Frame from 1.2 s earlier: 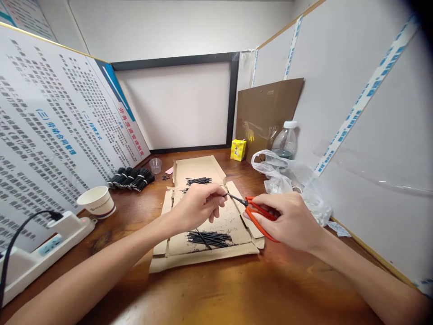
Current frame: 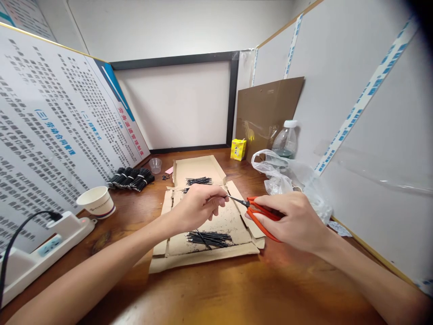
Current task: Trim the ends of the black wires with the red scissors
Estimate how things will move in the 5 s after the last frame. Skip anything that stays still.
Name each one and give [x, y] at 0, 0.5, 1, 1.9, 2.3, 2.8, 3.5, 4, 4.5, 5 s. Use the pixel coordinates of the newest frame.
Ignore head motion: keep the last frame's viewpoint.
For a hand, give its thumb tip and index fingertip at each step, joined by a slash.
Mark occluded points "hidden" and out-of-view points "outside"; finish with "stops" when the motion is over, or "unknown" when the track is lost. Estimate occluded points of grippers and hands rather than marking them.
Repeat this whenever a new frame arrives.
short black wire: [223, 196] [223, 195] [223, 196] [218, 198] [204, 201] hidden hidden hidden hidden hidden
short black wire: hidden hidden hidden hidden hidden [207, 242] [220, 212] [218, 201] stops
left hand: [222, 200]/[225, 207] [224, 201]/[225, 206] [224, 201]/[224, 206] [219, 199]/[219, 203] [201, 200]/[199, 203] [201, 244]/[204, 239] [218, 214]/[219, 216] [219, 206]/[219, 208] stops

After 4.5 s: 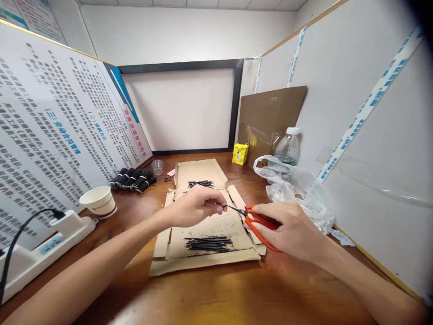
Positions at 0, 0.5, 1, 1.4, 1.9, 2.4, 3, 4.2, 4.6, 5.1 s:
short black wire: [221, 205] [222, 203] [221, 205] [221, 205] [221, 206] [221, 205] [220, 205] [220, 205] [205, 202] hidden
left hand: [222, 208]/[225, 213] [222, 208]/[224, 212] [223, 209]/[224, 212] [222, 208]/[225, 213] [222, 209]/[224, 212] [223, 210]/[224, 213] [224, 210]/[223, 210] [223, 209]/[221, 209] [203, 201]/[202, 204] [216, 241]/[214, 238]

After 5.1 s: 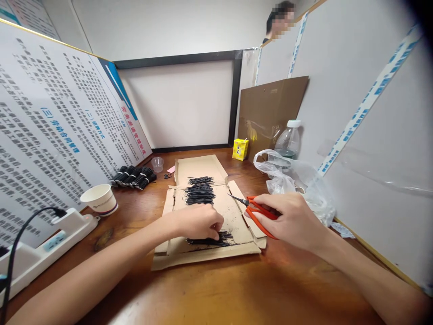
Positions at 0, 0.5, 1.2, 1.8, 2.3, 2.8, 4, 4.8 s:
red-handled scissors: [255, 208] [255, 208] [255, 210] [253, 217] [254, 215] [253, 218] [252, 217] [260, 195]
short black wire: hidden [220, 236] [220, 209] [220, 207] [221, 205] [221, 206] [221, 205] [180, 205]
left hand: [216, 236]/[215, 233] [215, 237]/[216, 235] [223, 211]/[220, 213] [227, 211]/[223, 210] [229, 213]/[222, 207] [231, 212]/[221, 206] [232, 212]/[221, 208] [184, 204]/[180, 206]
right hand: [253, 207]/[255, 213] [252, 207]/[255, 212] [252, 208]/[253, 212] [254, 217]/[255, 223] [254, 216]/[261, 225] [253, 218]/[257, 225] [249, 215]/[258, 228] [258, 194]/[260, 196]

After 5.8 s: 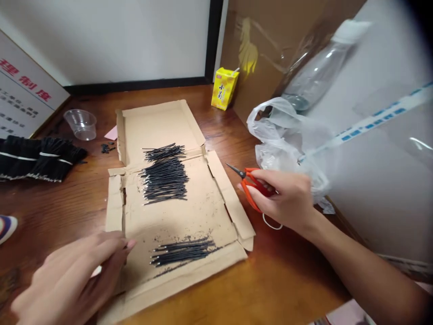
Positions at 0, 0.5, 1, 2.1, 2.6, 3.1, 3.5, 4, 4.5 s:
red-handled scissors: [251, 183] [222, 228] [214, 244] stops
short black wire: [153, 237] [170, 241] [172, 234] [176, 235] stops
right hand: [249, 185]/[247, 185] [209, 237]/[215, 232] [207, 248]/[213, 246] stops

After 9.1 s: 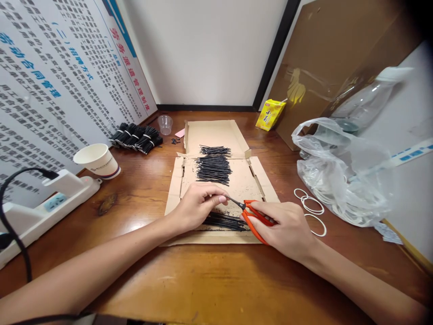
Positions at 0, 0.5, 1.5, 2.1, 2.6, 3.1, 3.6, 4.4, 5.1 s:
red-handled scissors: [251, 213] [251, 212] [252, 212] [259, 202] [269, 197] [262, 204] [260, 214] [258, 219] [258, 219]
short black wire: [223, 196] [223, 195] [222, 194] [223, 179] hidden hidden hidden hidden hidden
short black wire: hidden hidden hidden hidden hidden [227, 218] [223, 202] stops
left hand: [226, 197]/[231, 202] [225, 196]/[230, 204] [224, 198]/[228, 199] [221, 189]/[222, 193] [218, 188]/[213, 192] [222, 213]/[224, 219] [221, 205]/[225, 207] stops
right hand: [250, 211]/[248, 212] [250, 211]/[247, 213] [250, 210]/[248, 208] [256, 201]/[253, 202] [268, 196]/[264, 197] [260, 201]/[256, 200] [258, 214]/[257, 214] [257, 218]/[254, 218] [257, 219]/[255, 219]

